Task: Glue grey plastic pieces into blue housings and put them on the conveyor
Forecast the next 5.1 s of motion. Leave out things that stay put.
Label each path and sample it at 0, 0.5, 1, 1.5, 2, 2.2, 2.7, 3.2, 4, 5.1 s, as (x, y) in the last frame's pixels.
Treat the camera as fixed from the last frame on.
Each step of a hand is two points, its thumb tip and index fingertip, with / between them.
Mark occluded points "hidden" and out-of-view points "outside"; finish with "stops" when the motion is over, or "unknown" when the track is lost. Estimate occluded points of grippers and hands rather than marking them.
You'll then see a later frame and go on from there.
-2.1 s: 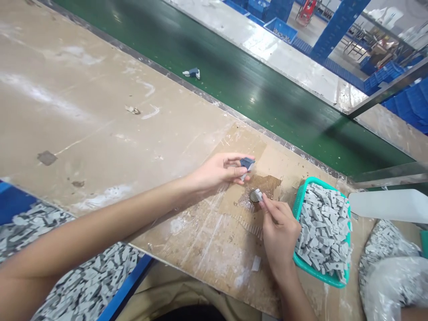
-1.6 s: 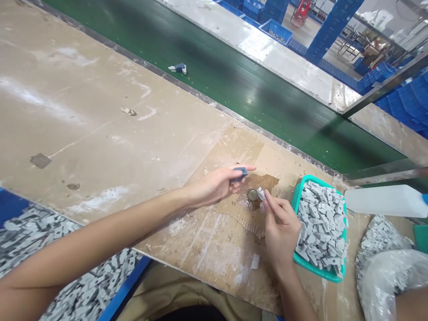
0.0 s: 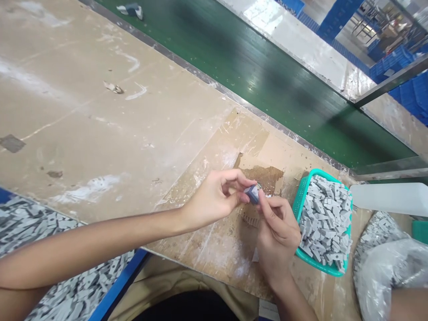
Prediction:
blue housing: (251, 193) (237, 174) (227, 157) (232, 97) (234, 88) (226, 80) stops
small grey plastic piece: (257, 189) (244, 168) (233, 151) (239, 97) (239, 90) (232, 81) stops
small grey plastic piece: hidden hidden hidden hidden hidden (314, 205) (281, 196) (262, 191) (255, 188) (256, 187)
left hand: (252, 195)/(254, 192) (244, 174)/(245, 168) (233, 159)/(238, 144) (254, 99)/(254, 96) (254, 91)/(252, 88) (242, 104)/(242, 100) (227, 128)/(235, 125) (224, 128)/(236, 125) (223, 133)/(236, 132) (228, 129)/(239, 126)
right hand: (263, 209)/(257, 193) (285, 204)/(297, 181) (348, 204)/(358, 188) (333, 212)/(324, 200) (309, 204)/(304, 203) (317, 202)/(312, 200) (285, 206)/(280, 191) (265, 201)/(265, 189) (260, 197)/(258, 188) (262, 199)/(257, 186)

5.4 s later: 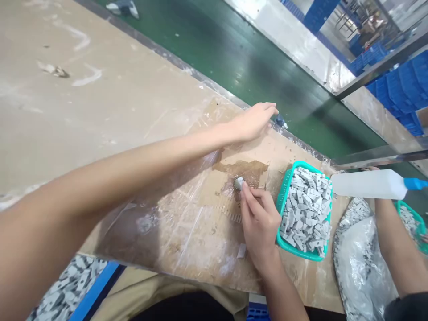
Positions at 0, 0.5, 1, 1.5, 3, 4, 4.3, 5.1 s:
blue housing: (280, 121) (284, 98) (240, 160) (248, 195) (224, 150) (225, 103) (234, 85) (206, 59)
small grey plastic piece: (239, 182) (237, 181) (247, 184) (257, 195) (232, 143) (224, 98) (237, 85) (213, 60)
blue housing: hidden hidden (329, 128) (329, 128) (329, 128) (329, 128) (329, 128) (312, 98)
small grey plastic piece: hidden hidden hidden hidden hidden hidden (325, 191) (272, 196)
left hand: (265, 126)/(277, 114) (278, 103)/(277, 103) (238, 162)/(244, 156) (254, 207)/(248, 190) (222, 157)/(229, 142) (239, 112)/(231, 99) (245, 85)/(242, 78) (273, 111)/(274, 102)
right hand: (247, 197)/(240, 182) (251, 198)/(245, 183) (257, 202)/(258, 185) (262, 214)/(269, 203) (319, 204)/(332, 185) (302, 190)/(297, 188) (331, 193)/(317, 179) (273, 202)/(268, 185)

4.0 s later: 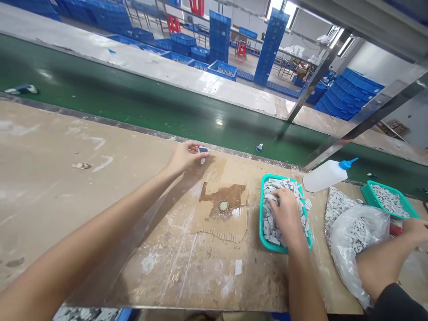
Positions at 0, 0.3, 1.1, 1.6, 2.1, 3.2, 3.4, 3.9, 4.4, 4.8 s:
blue housing: (202, 151) (208, 136) (184, 126) stops
small grey plastic piece: (202, 147) (211, 134) (189, 126) stops
blue housing: (259, 147) (259, 147) (239, 138) (170, 176) (162, 186) (200, 204) (207, 209) (212, 213) (212, 199) (198, 189)
small grey plastic piece: hidden (275, 190) (233, 211) (241, 205) (247, 202) (254, 206) (251, 211) (244, 212) (235, 202) (209, 179)
left hand: (210, 155)/(202, 148) (213, 136)/(209, 132) (237, 145)/(235, 139) (191, 174)/(188, 182) (193, 179)/(189, 180) (211, 214)/(211, 207) (213, 218)/(217, 210) (209, 217)/(218, 215) (206, 204)/(215, 194) (188, 190)/(191, 179)
right hand: (271, 195)/(270, 195) (280, 188)/(276, 182) (241, 208)/(237, 197) (228, 211)/(228, 202) (225, 213)/(219, 205) (230, 213)/(223, 205) (227, 216)/(219, 209) (226, 219)/(211, 212) (216, 220)/(211, 200) (247, 210)/(243, 195)

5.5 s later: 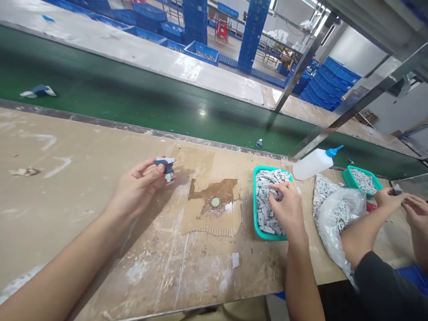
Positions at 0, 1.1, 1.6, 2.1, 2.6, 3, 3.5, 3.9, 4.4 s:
blue housing: (166, 167) (18, 88) stops
small grey plastic piece: (170, 160) (30, 87) stops
blue housing: (259, 143) (259, 143) (236, 134) (175, 183) (173, 188) (179, 189) (181, 190) (184, 191) (205, 205)
small grey plastic piece: hidden (295, 175) (298, 174) (259, 194) (211, 203) (213, 203) (212, 203) (215, 201) (226, 202)
left hand: (171, 169)/(164, 159) (225, 133)/(229, 123) (232, 139)/(231, 137) (194, 185)/(193, 178) (196, 186)/(194, 180) (196, 188)/(195, 182) (197, 190)/(194, 185) (198, 193)/(198, 186) (209, 213)/(207, 203)
right hand: (273, 192)/(269, 185) (276, 178)/(271, 174) (283, 177)/(278, 173) (259, 199)/(262, 191) (219, 208)/(218, 201) (217, 208)/(215, 203) (215, 210)/(214, 204) (217, 208)/(214, 202) (222, 209)/(215, 205)

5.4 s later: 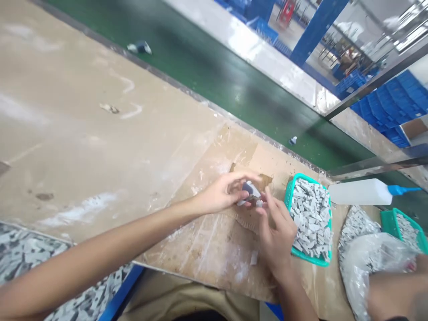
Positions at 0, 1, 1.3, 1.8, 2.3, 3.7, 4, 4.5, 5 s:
blue housing: (247, 190) (223, 121) (234, 103) outside stops
small grey plastic piece: (255, 190) (227, 125) (238, 107) outside stops
blue housing: (293, 140) (293, 140) (293, 140) (291, 128) (308, 131) (238, 166) (239, 167) (241, 169) (253, 194)
small grey plastic piece: hidden hidden hidden (303, 219) (324, 216) (251, 192) (249, 192) (249, 192) (272, 195)
left hand: (253, 197)/(257, 183) (247, 135)/(239, 120) (249, 111)/(245, 108) (268, 126)/(265, 118) (276, 128)/(271, 121) (248, 172)/(248, 159) (247, 172)/(248, 161) (248, 174)/(248, 164) (254, 205)/(258, 195)
right hand: (262, 208)/(265, 188) (304, 214)/(297, 206) (299, 223)/(296, 212) (307, 229)/(301, 222) (331, 218)/(318, 210) (256, 200)/(254, 193) (254, 200)/(251, 193) (254, 200)/(252, 193) (276, 202)/(275, 192)

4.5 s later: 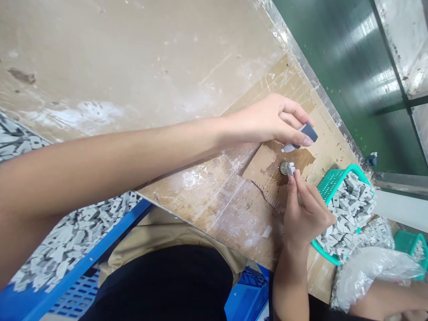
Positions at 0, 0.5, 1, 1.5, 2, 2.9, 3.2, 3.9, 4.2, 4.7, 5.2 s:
blue housing: (308, 134) (302, 173) (303, 180) (302, 178) (300, 176) hidden hidden hidden hidden hidden hidden
small grey plastic piece: (290, 169) (329, 185) (314, 180) (309, 177) (306, 174) (346, 72) (333, 54) hidden outside hidden outside
left hand: (310, 145)/(312, 130) (301, 189)/(313, 178) (304, 195)/(316, 185) (299, 188)/(309, 182) (298, 186)/(304, 178) (362, 60)/(343, 84) (336, 55)/(330, 66) unknown
right hand: (294, 180)/(293, 170) (333, 195)/(338, 183) (317, 195)/(326, 183) (314, 197)/(322, 182) (310, 193)/(317, 176) outside unknown

